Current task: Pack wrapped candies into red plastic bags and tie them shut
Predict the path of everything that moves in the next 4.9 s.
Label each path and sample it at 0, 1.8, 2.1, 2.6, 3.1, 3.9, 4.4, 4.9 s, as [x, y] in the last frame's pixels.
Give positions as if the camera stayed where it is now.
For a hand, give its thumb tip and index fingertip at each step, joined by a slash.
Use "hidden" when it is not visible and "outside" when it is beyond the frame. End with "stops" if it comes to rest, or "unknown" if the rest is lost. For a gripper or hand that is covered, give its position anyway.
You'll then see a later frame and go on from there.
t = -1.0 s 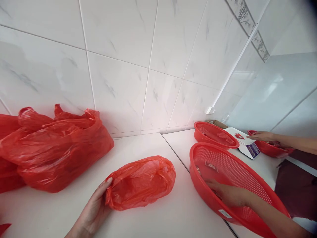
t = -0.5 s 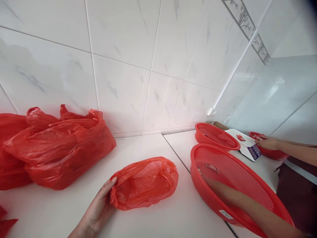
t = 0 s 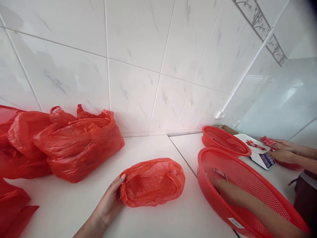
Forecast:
small red plastic bag: [153, 182] [150, 178] [147, 179] [147, 179] [146, 168] [144, 200] [140, 203] [147, 200]
handful of dark wrapped candies: hidden [145, 173] [145, 173] [145, 173] [133, 170] hidden hidden hidden
small bunch of wrapped candies: hidden [205, 154] [164, 164] [147, 179] hidden hidden hidden hidden
left hand: [129, 175]/[133, 171] [129, 174]/[135, 169] [128, 174]/[134, 172] [126, 173]/[133, 169] [109, 172]/[118, 152] [128, 170]/[123, 170] [142, 186]/[143, 178] [137, 178]/[136, 185]

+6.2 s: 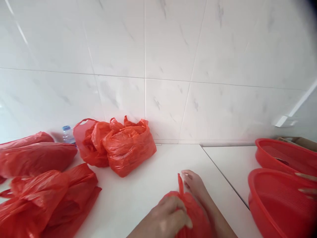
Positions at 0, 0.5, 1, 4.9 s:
small red plastic bag: [191, 215] [155, 213] outside hidden
large stuffed red plastic bag: [130, 147] [130, 147] [130, 147] [131, 160]
left hand: outside/[194, 220] [143, 221]/[154, 219] outside [161, 191]/[169, 186]

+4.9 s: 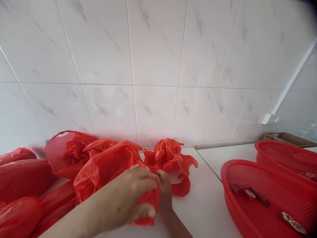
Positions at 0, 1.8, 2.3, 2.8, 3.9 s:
small red plastic bag: hidden [167, 209] outside outside [167, 226]
large stuffed red plastic bag: [114, 175] [110, 169] stops
crumpled bunch of red plastic bags: [171, 162] hidden hidden [167, 176] [167, 176]

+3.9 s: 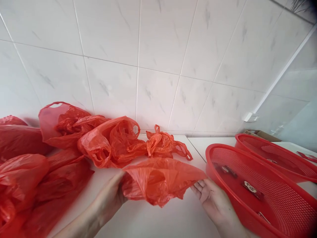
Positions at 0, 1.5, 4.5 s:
small red plastic bag: [161, 180] [162, 196] [184, 200]
left hand: [133, 172]/[134, 174] [163, 213]/[168, 212] [147, 190]/[147, 170]

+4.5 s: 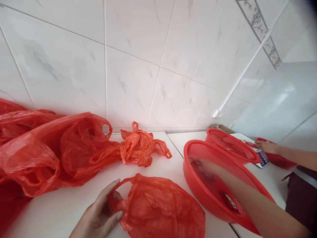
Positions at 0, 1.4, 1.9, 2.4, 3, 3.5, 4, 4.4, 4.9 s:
small red plastic bag: [162, 208] [161, 213] [161, 213] [160, 213] [159, 219] [161, 221] [138, 197] [132, 199] [134, 222]
handful of red and white wrapped candies: [229, 201] [229, 201] [229, 201] [229, 201] [229, 201] [229, 201] [132, 197] hidden hidden
small bunch of dark red wrapped candies: [197, 163] [197, 163] [196, 159] [195, 154] [151, 203] [151, 203] hidden hidden hidden
left hand: [118, 208]/[118, 181] [119, 210]/[123, 189] [118, 207]/[122, 190] [118, 208]/[124, 191] [117, 210]/[122, 192] [115, 201]/[124, 182] [80, 161]/[79, 139] [89, 158]/[96, 134] [133, 183]/[140, 177]

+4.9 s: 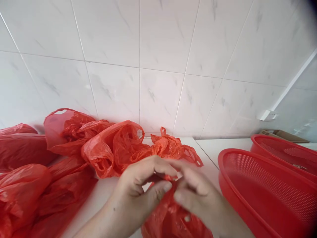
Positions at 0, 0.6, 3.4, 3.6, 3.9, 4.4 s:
small red plastic bag: [171, 215] [177, 210] [22, 166] [41, 166] stops
crumpled bunch of red plastic bags: [171, 147] [171, 147] [171, 147] [171, 147] [171, 147] [175, 153]
left hand: [169, 179]/[175, 175] [166, 176]/[167, 183] outside [33, 175]/[36, 156] [115, 178]/[125, 162] [149, 164]/[153, 153]
right hand: [175, 184]/[171, 174] [189, 157]/[176, 188] [189, 156]/[190, 157] [182, 156]/[187, 149] [177, 160]/[174, 158] [197, 153]/[196, 150]

